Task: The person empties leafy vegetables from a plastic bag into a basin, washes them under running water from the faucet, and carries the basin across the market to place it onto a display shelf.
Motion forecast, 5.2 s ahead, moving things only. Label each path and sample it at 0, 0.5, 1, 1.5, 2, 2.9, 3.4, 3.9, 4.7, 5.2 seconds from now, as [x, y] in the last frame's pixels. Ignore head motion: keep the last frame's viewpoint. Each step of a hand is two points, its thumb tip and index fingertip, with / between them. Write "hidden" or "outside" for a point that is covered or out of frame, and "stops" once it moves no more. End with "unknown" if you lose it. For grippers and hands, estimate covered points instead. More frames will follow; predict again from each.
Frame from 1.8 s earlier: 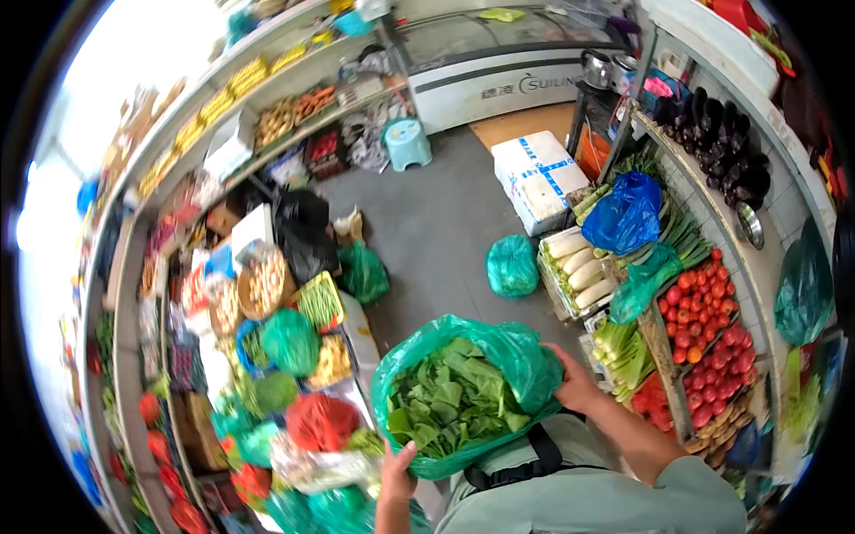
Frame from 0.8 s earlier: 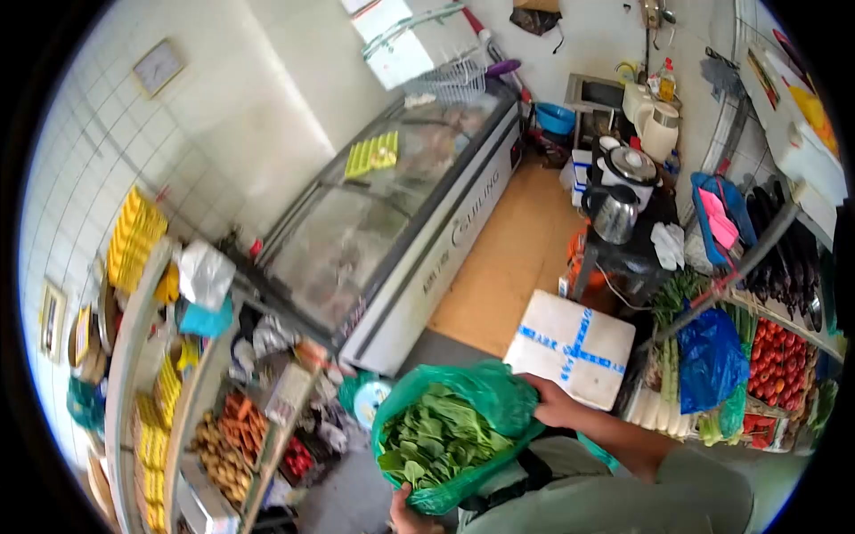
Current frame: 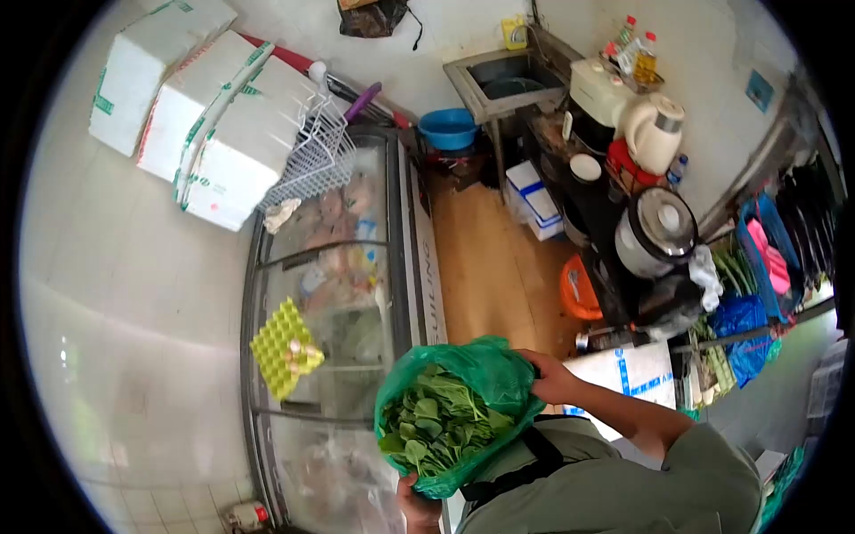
green plastic bag: [457, 407] [439, 190] [458, 112] [485, 81] [476, 85] [478, 86] [477, 119] [477, 127] [483, 107] [484, 99]
bunch of leafy green vegetables: [438, 421] [429, 189] [452, 111] [485, 80] [479, 85] [479, 85] [485, 119] [485, 127] [485, 104] [483, 93]
bright blue plastic basin: [448, 129] [448, 129] [448, 129] [448, 129] [448, 129] [448, 129] [436, 128] [435, 144] [420, 107] [416, 90]
left hand: [412, 475]/[412, 450] [377, 209]/[383, 208] [414, 110]/[413, 119] [453, 67]/[455, 80] [453, 69]/[450, 78] [448, 73]/[447, 78] [429, 125]/[430, 130] [428, 141]/[429, 147] [404, 109]/[403, 114] [397, 85]/[395, 89]
right hand: [517, 384]/[504, 355] [495, 197]/[496, 178] [497, 122]/[502, 115] [513, 95]/[521, 94] [494, 102]/[504, 103] [499, 106]/[510, 106] [501, 119]/[510, 118] [505, 123]/[509, 123] [503, 120]/[511, 118] [512, 113]/[515, 114]

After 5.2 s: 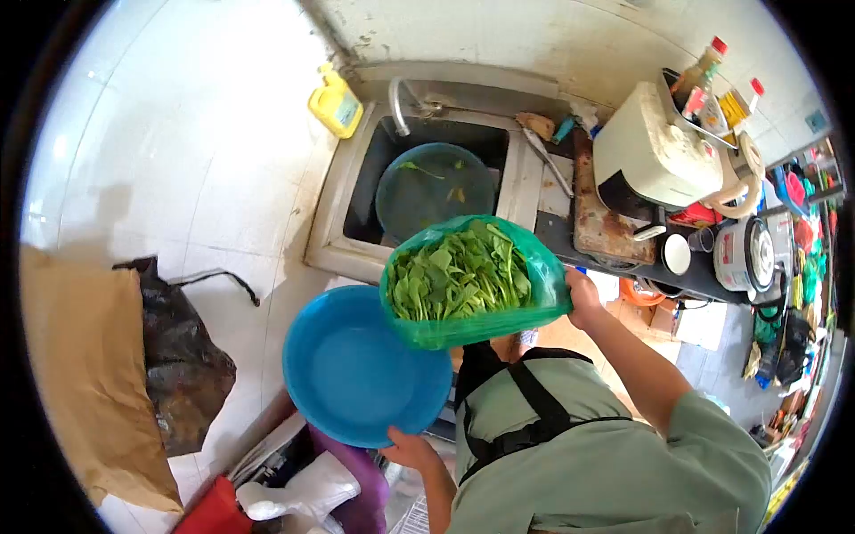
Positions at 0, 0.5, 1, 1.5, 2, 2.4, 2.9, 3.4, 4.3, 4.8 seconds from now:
green plastic bag: [474, 283] [470, 287] [518, 294] [538, 299] [538, 301] [525, 308] [523, 320] [525, 334] [547, 349] [548, 350]
bunch of leafy green vegetables: [458, 274] [447, 278] [499, 279] [506, 298] [506, 302] [505, 305] [509, 318] [517, 332] [534, 342] [540, 344]
bright blue plastic basin: [366, 366] [379, 356] [366, 338] [435, 183] [546, 156] [543, 163] [534, 165] [498, 196] [504, 243] [516, 230]
left hand: [387, 427]/[381, 422] [380, 426]/[356, 418] [361, 421]/[330, 418] [347, 325]/[310, 300] [483, 200]/[470, 188] [488, 216]/[473, 208] [477, 226]/[474, 224] [444, 278]/[438, 271] [449, 328]/[437, 319] [481, 348]/[476, 360]
right hand: [561, 280]/[551, 267] [508, 299]/[546, 254] [560, 309]/[550, 299] [572, 308]/[563, 283] [572, 315]/[565, 289] [569, 321]/[563, 301] [569, 339]/[563, 316] [579, 351]/[571, 330] [593, 354]/[577, 345] [596, 358]/[582, 344]

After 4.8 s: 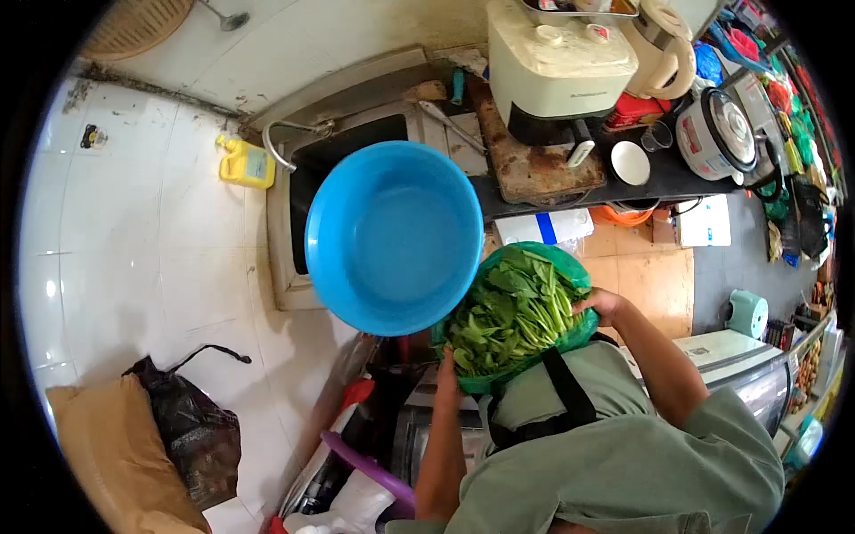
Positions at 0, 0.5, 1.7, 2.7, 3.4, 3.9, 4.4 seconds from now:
green plastic bag: [518, 318] [601, 265] [382, 212] [433, 206] [432, 213] [397, 225] [415, 215]
bunch of leafy green vegetables: [513, 312] [629, 278] [373, 225] [429, 206] [433, 214] [416, 230] [416, 230]
bright blue plastic basin: [394, 238] [394, 238] [394, 238] [394, 238] [418, 217] stops
left hand: [443, 340]/[453, 349] [559, 314]/[521, 278] [392, 220]/[422, 211] [452, 254]/[457, 236] [412, 310]/[413, 281] stops
right hand: [572, 311]/[556, 299] [682, 282]/[670, 257] [371, 273]/[363, 205] [378, 251]/[373, 212] [381, 273]/[379, 226] [442, 172]/[460, 169] [500, 139]/[504, 146]

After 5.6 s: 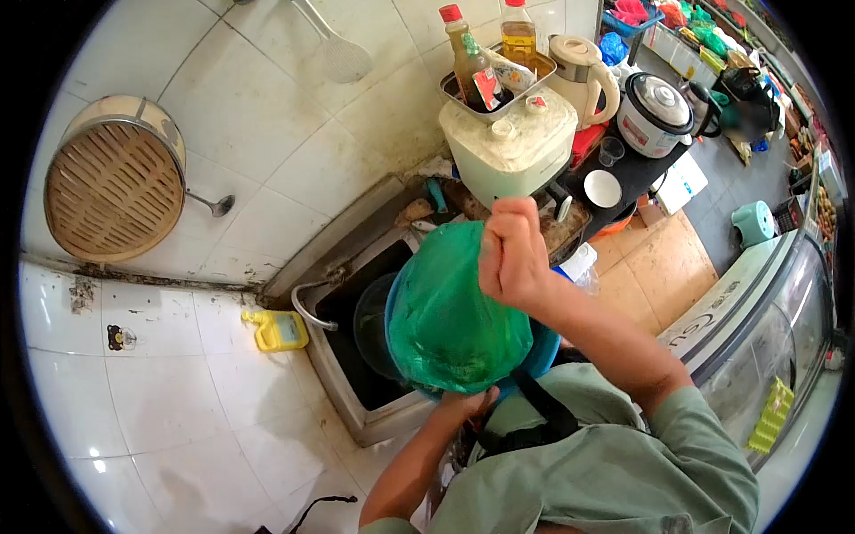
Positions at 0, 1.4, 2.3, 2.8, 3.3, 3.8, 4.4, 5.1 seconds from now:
green plastic bag: [457, 310] [467, 316] [479, 312] [474, 304] [472, 291] [456, 285] [468, 258] [431, 270]
left hand: [492, 391]/[489, 376] [448, 390]/[445, 404] [444, 376]/[454, 395] [464, 357]/[476, 375] [479, 310]/[494, 316] [439, 352]/[438, 339] [388, 400]/[368, 392] [449, 382]/[453, 385]
right hand: [491, 231]/[494, 230] [481, 385]/[483, 371] [524, 379]/[502, 369] [504, 366]/[492, 357] [529, 309]/[516, 296] [529, 278]/[513, 262] [547, 225]/[537, 209] [484, 254]/[470, 231]

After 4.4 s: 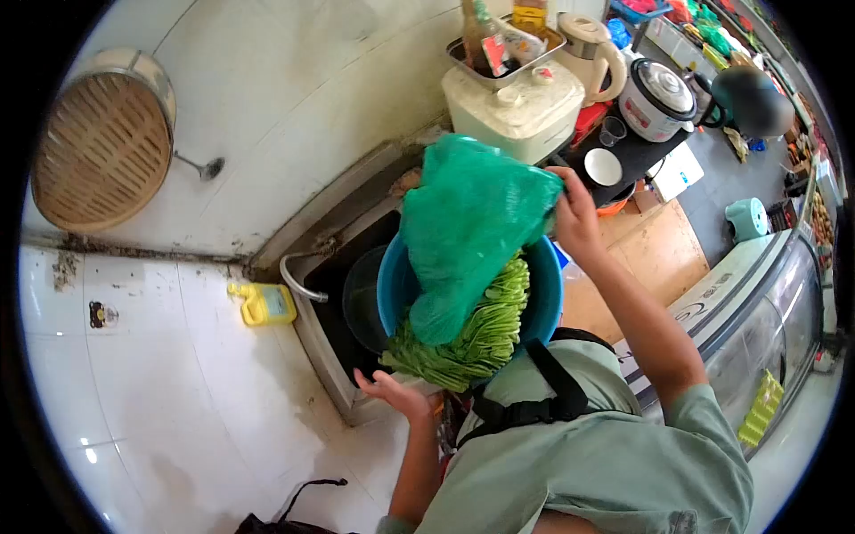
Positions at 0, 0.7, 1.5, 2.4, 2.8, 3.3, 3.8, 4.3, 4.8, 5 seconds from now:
green plastic bag: [470, 224] [442, 232] [425, 215] [453, 189] [446, 186] [515, 159] [668, 169] [678, 245] [625, 274] [625, 274]
bunch of leafy green vegetables: [470, 330] [470, 330] [470, 330] [470, 330] [467, 312] [465, 304] [460, 287] [475, 288] [478, 291] [469, 290]
left hand: [381, 375]/[360, 367] [445, 357]/[447, 360] [416, 350]/[423, 360] [411, 362]/[399, 368] [509, 251]/[500, 227] [524, 275]/[501, 235] [550, 272]/[533, 253] [431, 221]/[395, 214] [394, 204]/[391, 198] [381, 242]/[381, 233]
right hand: [553, 193]/[543, 177] [485, 222]/[471, 199] [494, 228]/[450, 200] [540, 181]/[509, 151] [538, 187]/[514, 167] [645, 146]/[630, 131] [758, 201]/[749, 177] [684, 263]/[675, 279] [524, 247]/[528, 214] [525, 242]/[530, 216]

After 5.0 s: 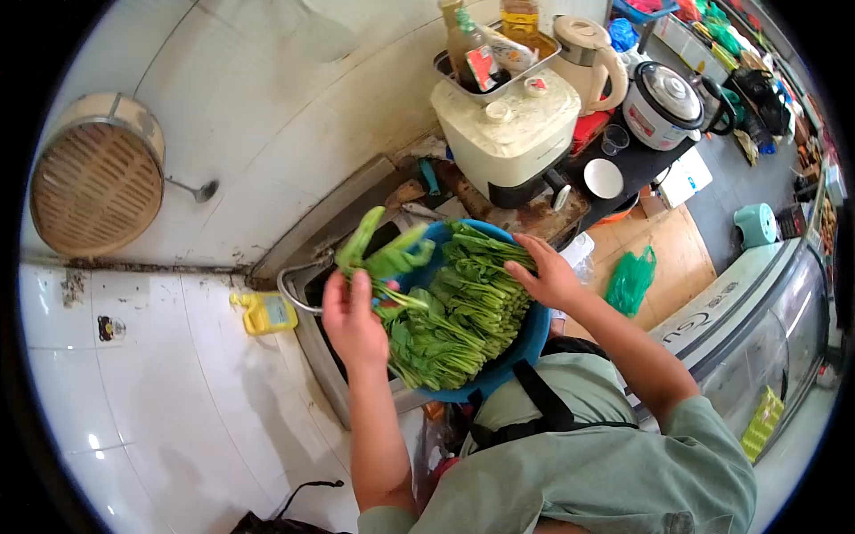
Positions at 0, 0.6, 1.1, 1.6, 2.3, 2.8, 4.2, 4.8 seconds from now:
bunch of leafy green vegetables: [457, 310] [440, 328] [442, 329] [442, 329] [442, 329] [442, 329] [349, 344] [354, 341]
bright blue plastic basin: [461, 311] [449, 314] [462, 310] [459, 308] [459, 308] [459, 308] [357, 340] [361, 334]
curved metal faucet: [286, 280] [286, 280] [305, 275] [288, 286] stops
left hand: [359, 274]/[361, 263] [404, 398]/[411, 388] [403, 387]/[418, 376] [342, 344]/[356, 337] [314, 302]/[328, 282] [331, 291]/[340, 298] [300, 382]/[314, 373] [299, 370]/[315, 366]
right hand: [512, 264]/[520, 236] [383, 263]/[382, 242] [336, 270]/[331, 254] [345, 313]/[346, 298] [328, 320]/[338, 308] [355, 293]/[343, 284] [347, 280]/[370, 266] [348, 315]/[385, 280]

